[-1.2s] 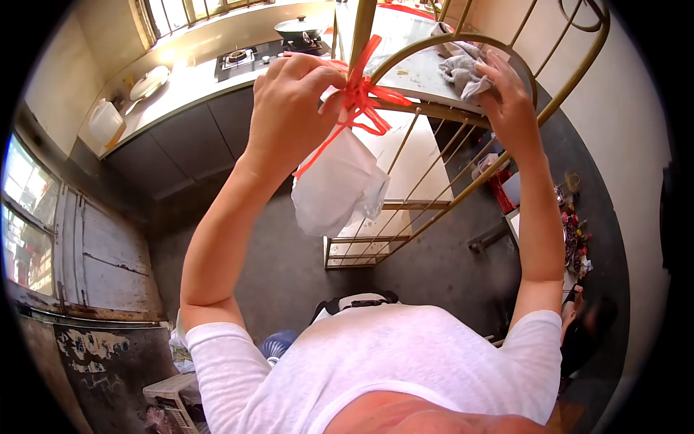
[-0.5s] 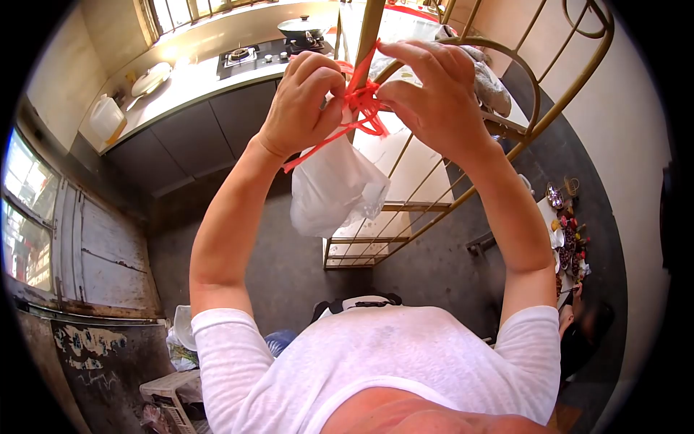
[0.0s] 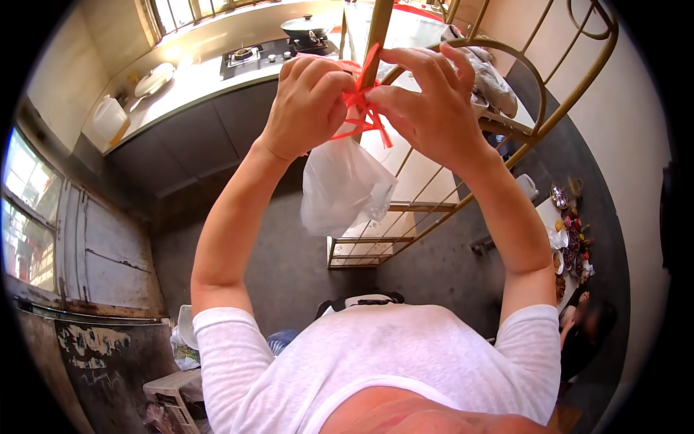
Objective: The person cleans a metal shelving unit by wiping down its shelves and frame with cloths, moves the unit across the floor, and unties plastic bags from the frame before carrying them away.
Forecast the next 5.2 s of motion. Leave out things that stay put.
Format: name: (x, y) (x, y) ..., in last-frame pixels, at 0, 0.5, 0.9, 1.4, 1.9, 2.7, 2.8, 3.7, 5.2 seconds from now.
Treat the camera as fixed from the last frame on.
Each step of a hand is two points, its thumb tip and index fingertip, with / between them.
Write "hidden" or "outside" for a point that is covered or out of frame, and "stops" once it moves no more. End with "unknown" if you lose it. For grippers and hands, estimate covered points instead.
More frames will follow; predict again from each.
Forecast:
large white plastic bag with red string: (345, 187) (343, 184) (343, 184) (343, 184) (343, 184) (317, 205) (332, 202) (321, 184) (283, 195)
small white plastic bag with red string: hidden (315, 140) (221, 182) (229, 157) (273, 185) (266, 181) (276, 194) hidden hidden
left hand: (342, 92)/(346, 90) (278, 117)/(281, 113) (184, 141)/(189, 138) (217, 133)/(221, 130) (315, 120)/(323, 102) (311, 102)/(314, 95) (324, 112)/(326, 97) (346, 110)/(354, 103) (269, 131)/(269, 125)
right hand: (387, 101)/(384, 99) (396, 100)/(399, 101) (397, 102)/(400, 99) (408, 114)/(411, 110) (520, 280)/(505, 263) (397, 113)/(393, 94) (387, 109)/(379, 91) (377, 114)/(378, 89) (400, 147)/(401, 138)

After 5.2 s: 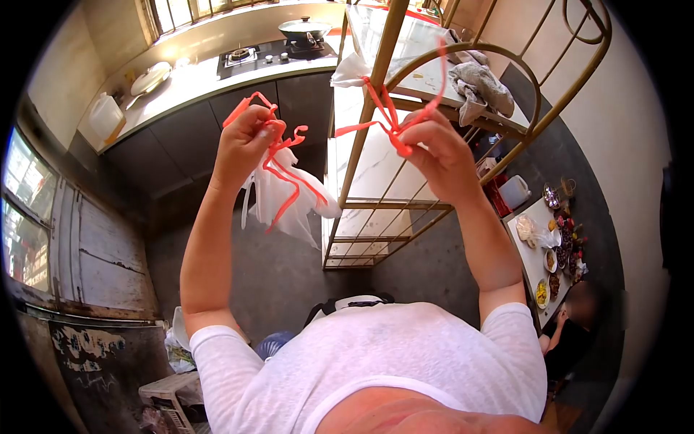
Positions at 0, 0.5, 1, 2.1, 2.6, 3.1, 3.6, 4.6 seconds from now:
large white plastic bag with red string: (287, 190) (319, 206) (341, 208) (225, 305) (206, 344) (194, 395) (143, 428) (141, 427)
left hand: (275, 126)/(276, 120) (350, 127)/(356, 112) (350, 131)/(350, 120) (193, 289)/(193, 284) (181, 360)/(181, 357) (168, 422)/(166, 420) outside (177, 403)/(181, 403)
right hand: (406, 142)/(407, 134) (430, 143)/(432, 125) (385, 128)/(388, 109) (337, 182)/(322, 172) (276, 196)/(265, 195) (214, 196)/(210, 195) (157, 236)/(157, 236) (148, 249)/(149, 249)

